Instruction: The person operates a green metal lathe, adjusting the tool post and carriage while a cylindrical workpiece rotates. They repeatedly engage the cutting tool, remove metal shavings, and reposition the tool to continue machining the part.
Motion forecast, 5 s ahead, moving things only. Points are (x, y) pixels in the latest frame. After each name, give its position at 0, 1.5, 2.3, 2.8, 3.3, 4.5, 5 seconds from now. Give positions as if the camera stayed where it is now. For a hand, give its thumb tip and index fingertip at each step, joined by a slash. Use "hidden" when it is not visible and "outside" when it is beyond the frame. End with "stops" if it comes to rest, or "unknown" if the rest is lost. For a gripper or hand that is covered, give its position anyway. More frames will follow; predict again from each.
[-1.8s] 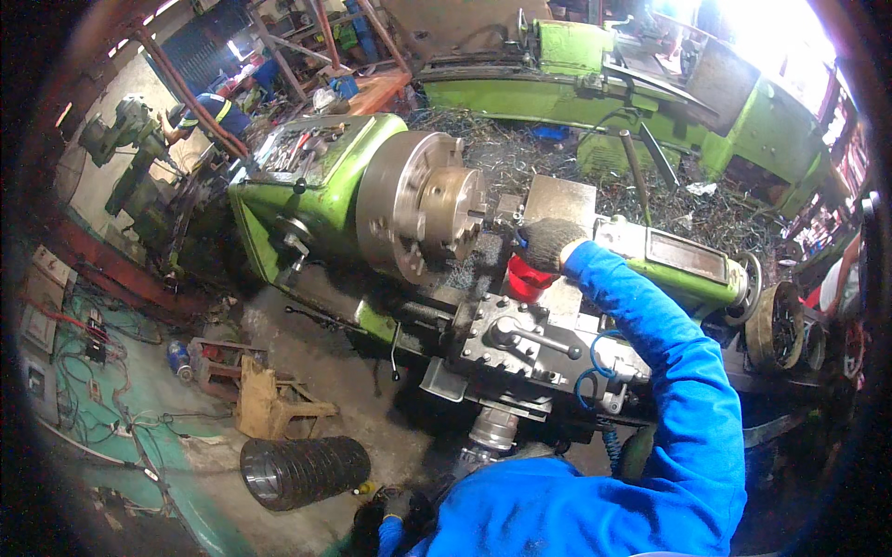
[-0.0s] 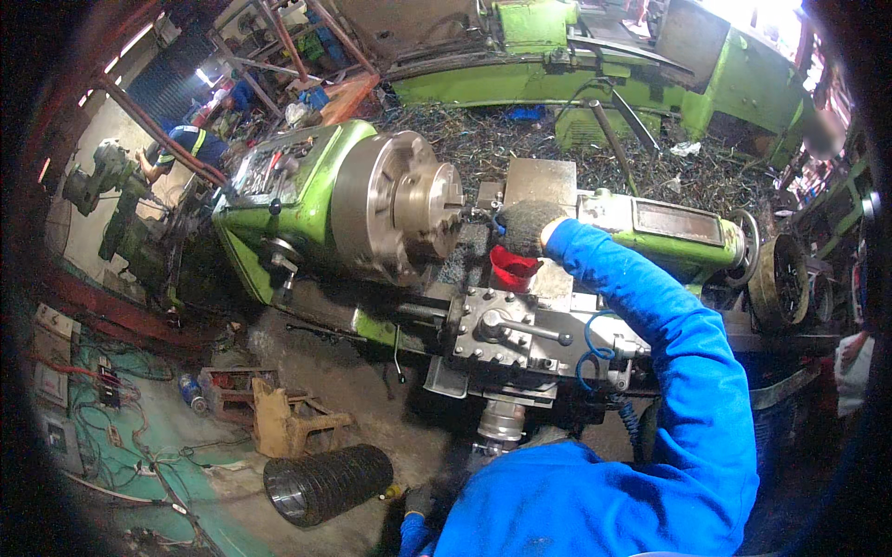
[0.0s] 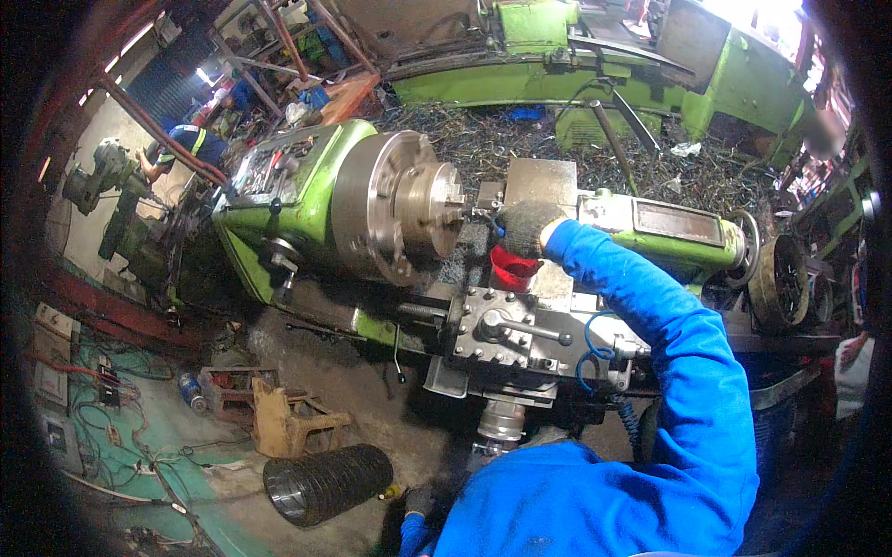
blue air blow gun: (499, 230) (534, 309) stops
small red-handled brush: hidden (526, 273) (541, 256) (539, 256) (528, 268) (559, 212) (513, 189)
bent metal lathe lever with black knob: (396, 355) (391, 344) (368, 320) (365, 316) (363, 315) (399, 345) (402, 347)
left hand: (435, 495)/(435, 492) (412, 377)/(412, 377) (365, 339)/(373, 340) (366, 336)/(363, 333) (358, 330)/(366, 332) (413, 370)/(409, 365) (412, 364)/(417, 372)
right hand: (507, 238)/(513, 231) (551, 275)/(556, 269) (572, 246)/(574, 248) (569, 248)/(572, 250) (541, 270)/(547, 263) (603, 211)/(596, 218) (544, 219)/(550, 185)

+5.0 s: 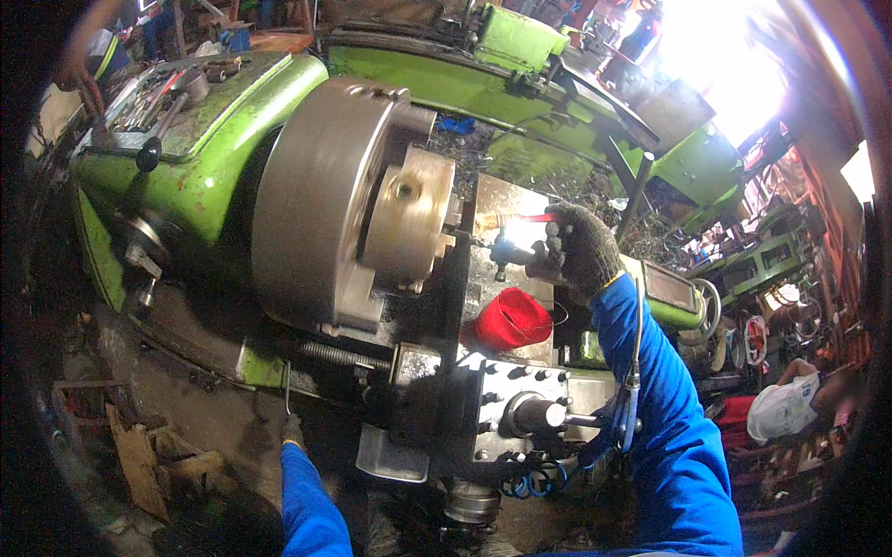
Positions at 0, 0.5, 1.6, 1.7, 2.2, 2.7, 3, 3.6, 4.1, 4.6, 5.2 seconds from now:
small red-handled brush: (520, 219) (517, 233) (492, 236) (489, 247) (501, 227) (509, 221) (604, 264) (541, 325) stops
bent metal lathe lever with black knob: (288, 393) (286, 397) (263, 380) (262, 380) (262, 381) (263, 377) (264, 390) stops
left hand: (296, 408)/(301, 416) (278, 408)/(290, 415) (228, 375)/(262, 381) (227, 375)/(261, 379) (227, 375)/(263, 379) (226, 379)/(254, 372) (248, 420)/(262, 414) (310, 507)/(297, 502) (353, 497)/(343, 489) (321, 523)/(312, 520) (334, 507)/(327, 502)
right hand: (538, 262)/(547, 221) (541, 231)/(542, 223) (501, 236)/(500, 231) (501, 240)/(499, 234) (510, 216)/(506, 225) (525, 201)/(520, 204) (636, 258)/(624, 260) (622, 326)/(612, 322) (608, 342)/(608, 332) (610, 344)/(607, 332) (613, 348)/(609, 338)

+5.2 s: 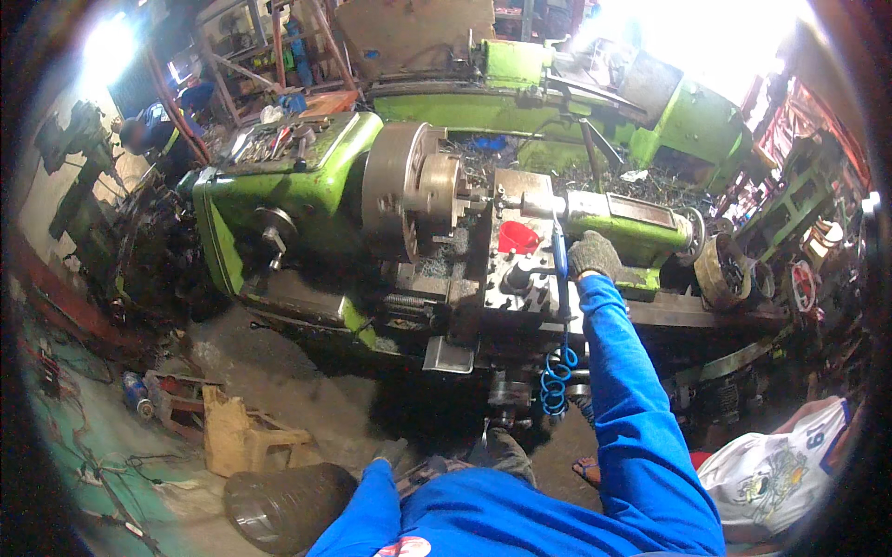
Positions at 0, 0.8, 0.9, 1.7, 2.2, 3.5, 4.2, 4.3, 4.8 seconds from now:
left hand: (405, 447)/(400, 448) (417, 420)/(415, 421) (417, 423)/(418, 421) (390, 422)/(383, 427) (400, 417)/(393, 421) (405, 420)/(397, 427) (407, 419)/(399, 423) (407, 417)/(399, 422) (361, 367)/(374, 371)
right hand: (581, 245)/(583, 244) (572, 250)/(572, 249) (571, 249)/(573, 249) (588, 243)/(602, 247) stops

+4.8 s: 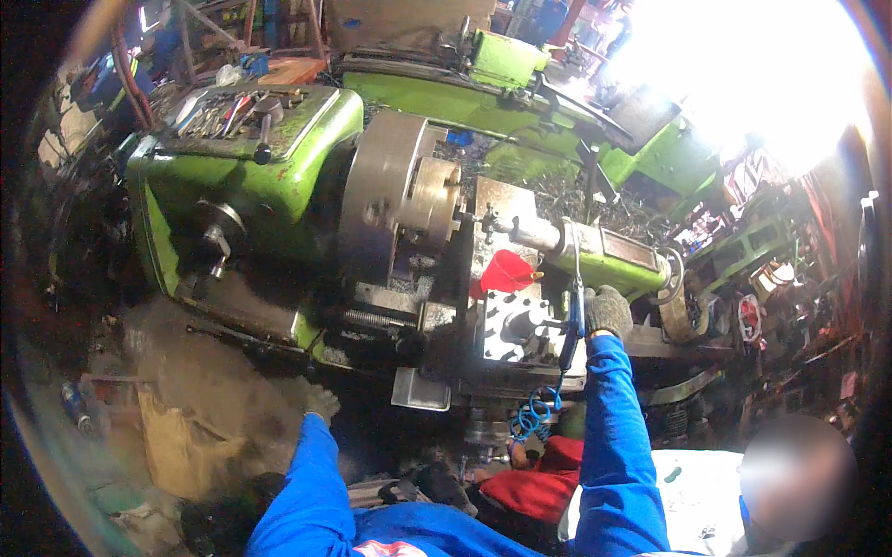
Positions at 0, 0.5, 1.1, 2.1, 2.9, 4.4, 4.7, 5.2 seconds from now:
blue air blow gun: (574, 313) (574, 313) (574, 313) (574, 313) (568, 308) (523, 246) (507, 249) (511, 248)
bent metal lathe lever with black knob: (309, 348) (317, 344) (317, 343) (324, 358) (345, 364) stops
left hand: (310, 381)/(323, 384) (315, 357)/(312, 359) (319, 354)/(316, 356) (332, 395)/(319, 381) (326, 482)/(321, 478) (348, 495)/(347, 490) (349, 489)/(348, 484) (351, 487)/(348, 482)
right hand: (589, 290)/(598, 297) (590, 290)/(595, 301) (591, 288)/(596, 298) (595, 292)/(601, 302) (557, 354)/(572, 302) (517, 261)/(519, 246) (504, 266)/(507, 248) (509, 265)/(507, 245)

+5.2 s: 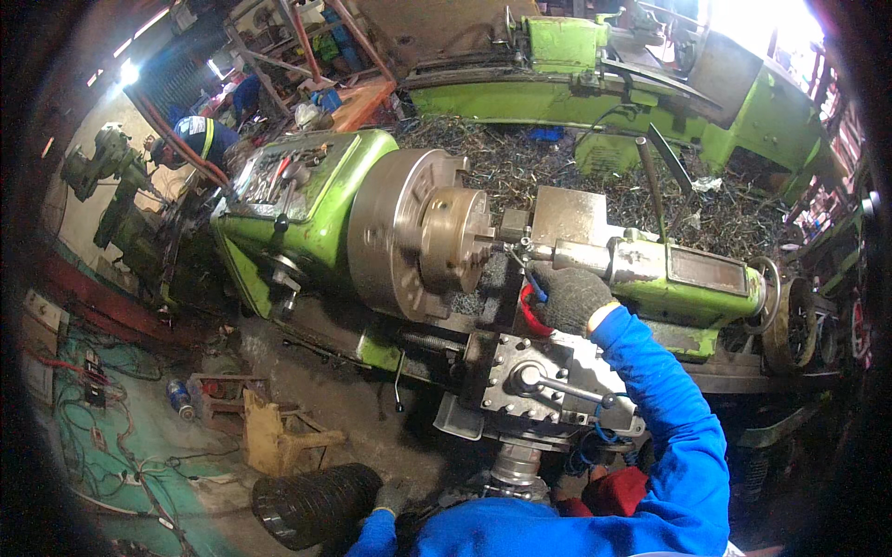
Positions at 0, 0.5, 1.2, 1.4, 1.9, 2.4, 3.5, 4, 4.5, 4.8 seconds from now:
blue air blow gun: (534, 284) (543, 271) (536, 266) (535, 266) (532, 275) (534, 278) (531, 283) (528, 283) (573, 267) (657, 354)
red plastic cup: (534, 312) (534, 312) (548, 313) (549, 313) (549, 319) (543, 319) (544, 321) (542, 321) (550, 310) (552, 310)
left hand: (407, 487)/(407, 482) (521, 311)/(508, 289) (532, 317)/(520, 305) (534, 317)/(522, 305) (530, 312)/(530, 295) (533, 311)/(532, 292) (529, 313)/(530, 298) (532, 314)/(537, 298) (544, 311)/(533, 287) (547, 303)/(537, 282)
right hand: (536, 302)/(539, 277) (544, 291)/(549, 266) (535, 282)/(540, 265) (534, 283)/(539, 263) (532, 294)/(540, 268) (540, 299)/(543, 270) (540, 298)/(539, 273) (537, 298)/(534, 272) (569, 282)/(579, 252) (629, 355)/(665, 314)

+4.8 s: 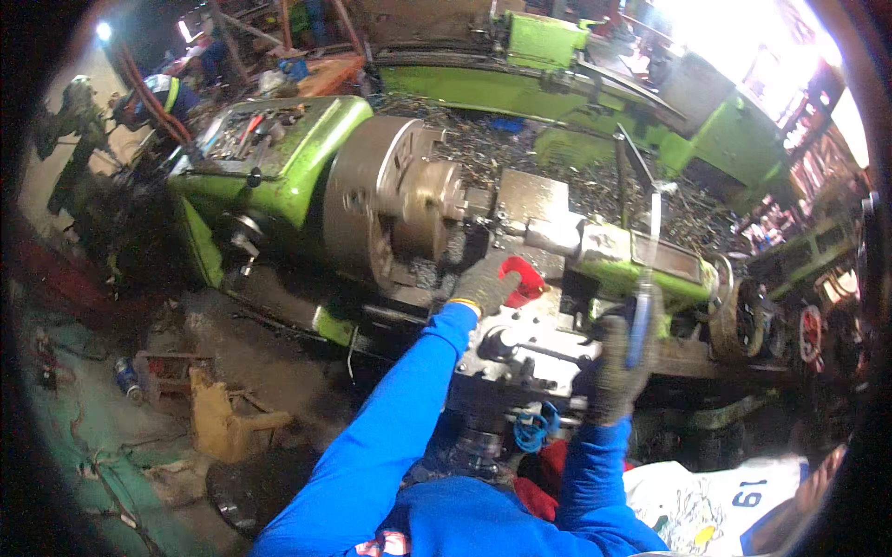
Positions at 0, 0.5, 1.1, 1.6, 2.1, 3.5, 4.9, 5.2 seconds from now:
blue air blow gun: (643, 313) (567, 342) stops
small red-handled brush: hidden hidden hidden (541, 284) (545, 280) (504, 214) (505, 199) (497, 208)
left hand: (518, 276)/(507, 257) (490, 283)/(485, 274) (502, 278)/(494, 272) (506, 274)/(499, 275) (509, 271)/(499, 279) (385, 451)/(380, 451) (389, 451)/(384, 449) (366, 395)/(348, 396)
right hand: (612, 318)/(643, 284) (590, 305)/(602, 293) (536, 289)/(539, 282) (550, 289)/(550, 279) (571, 302)/(571, 291) (522, 212)/(521, 207) (512, 194)/(514, 192) (508, 202)/(513, 202)

